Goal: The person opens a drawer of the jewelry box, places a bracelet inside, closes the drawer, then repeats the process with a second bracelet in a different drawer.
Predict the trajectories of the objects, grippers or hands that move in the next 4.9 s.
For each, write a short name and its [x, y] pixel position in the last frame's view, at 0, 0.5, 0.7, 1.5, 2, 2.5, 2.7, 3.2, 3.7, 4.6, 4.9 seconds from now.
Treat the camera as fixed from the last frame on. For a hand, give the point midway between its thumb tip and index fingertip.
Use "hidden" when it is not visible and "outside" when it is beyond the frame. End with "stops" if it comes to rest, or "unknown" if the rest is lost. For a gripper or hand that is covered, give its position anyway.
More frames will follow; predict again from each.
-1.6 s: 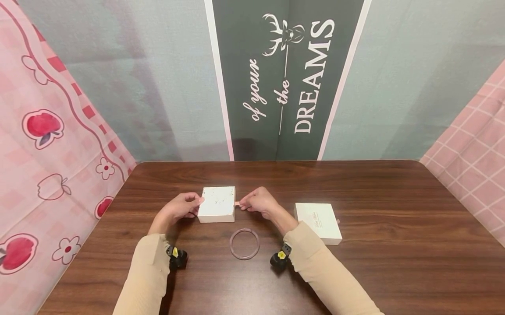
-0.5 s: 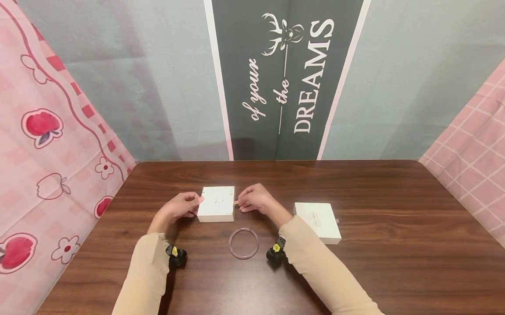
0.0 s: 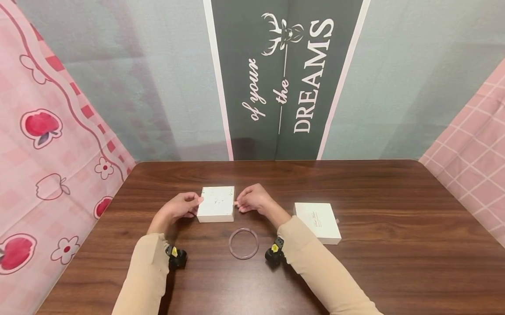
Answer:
jewelry box drawer with black lining and pull tab: [234, 204] [234, 204] [235, 204] [235, 203] [236, 203] [237, 204] [238, 204] [239, 203] [241, 203] stops
right hand: [241, 204] [242, 205] [243, 204] [246, 204] [248, 204] [251, 205] [252, 204] [255, 205] [258, 205] [265, 206] [267, 206]

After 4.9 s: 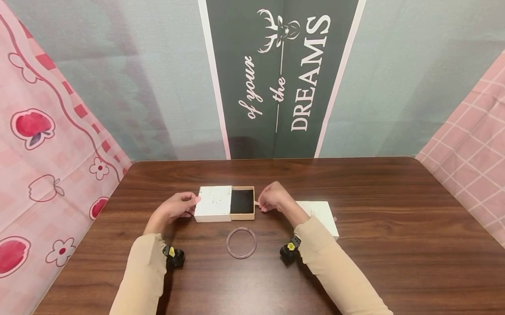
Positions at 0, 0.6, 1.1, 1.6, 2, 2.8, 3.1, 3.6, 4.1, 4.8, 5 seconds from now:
right hand: [264, 205] [265, 203] [265, 202] [272, 201] [272, 202] [268, 202] [261, 207] [254, 222] [252, 232] [248, 237] [247, 238]

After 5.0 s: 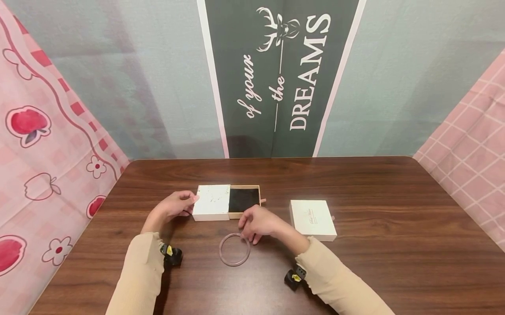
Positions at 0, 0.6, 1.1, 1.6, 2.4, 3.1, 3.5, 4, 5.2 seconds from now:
translucent pink bangle bracelet: [234, 249] [234, 251] [235, 251] [234, 250] [233, 247] [235, 235] [239, 224] [242, 215] [247, 200]
right hand: [245, 237] [246, 239] [247, 239] [246, 241] [246, 238] [251, 228] [254, 218] [257, 210] [262, 196]

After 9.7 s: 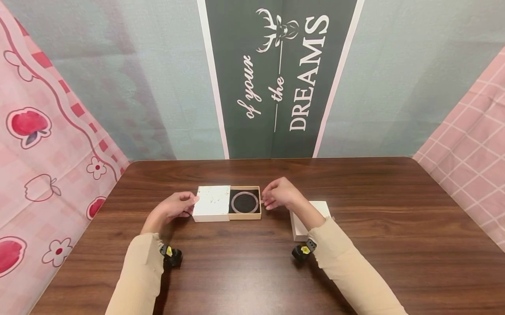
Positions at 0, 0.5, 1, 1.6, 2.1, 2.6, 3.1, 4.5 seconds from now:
right hand: [268, 198] [269, 200] [269, 201] [268, 203] [268, 204] [266, 204] [265, 204] [260, 205]

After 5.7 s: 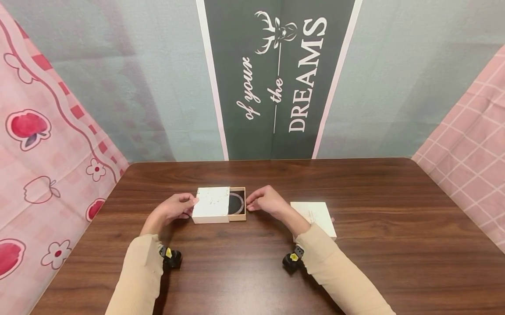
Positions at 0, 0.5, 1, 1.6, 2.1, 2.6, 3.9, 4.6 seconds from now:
right hand: [253, 206] [251, 207] [248, 207] [248, 207] [246, 207] [244, 208] stops

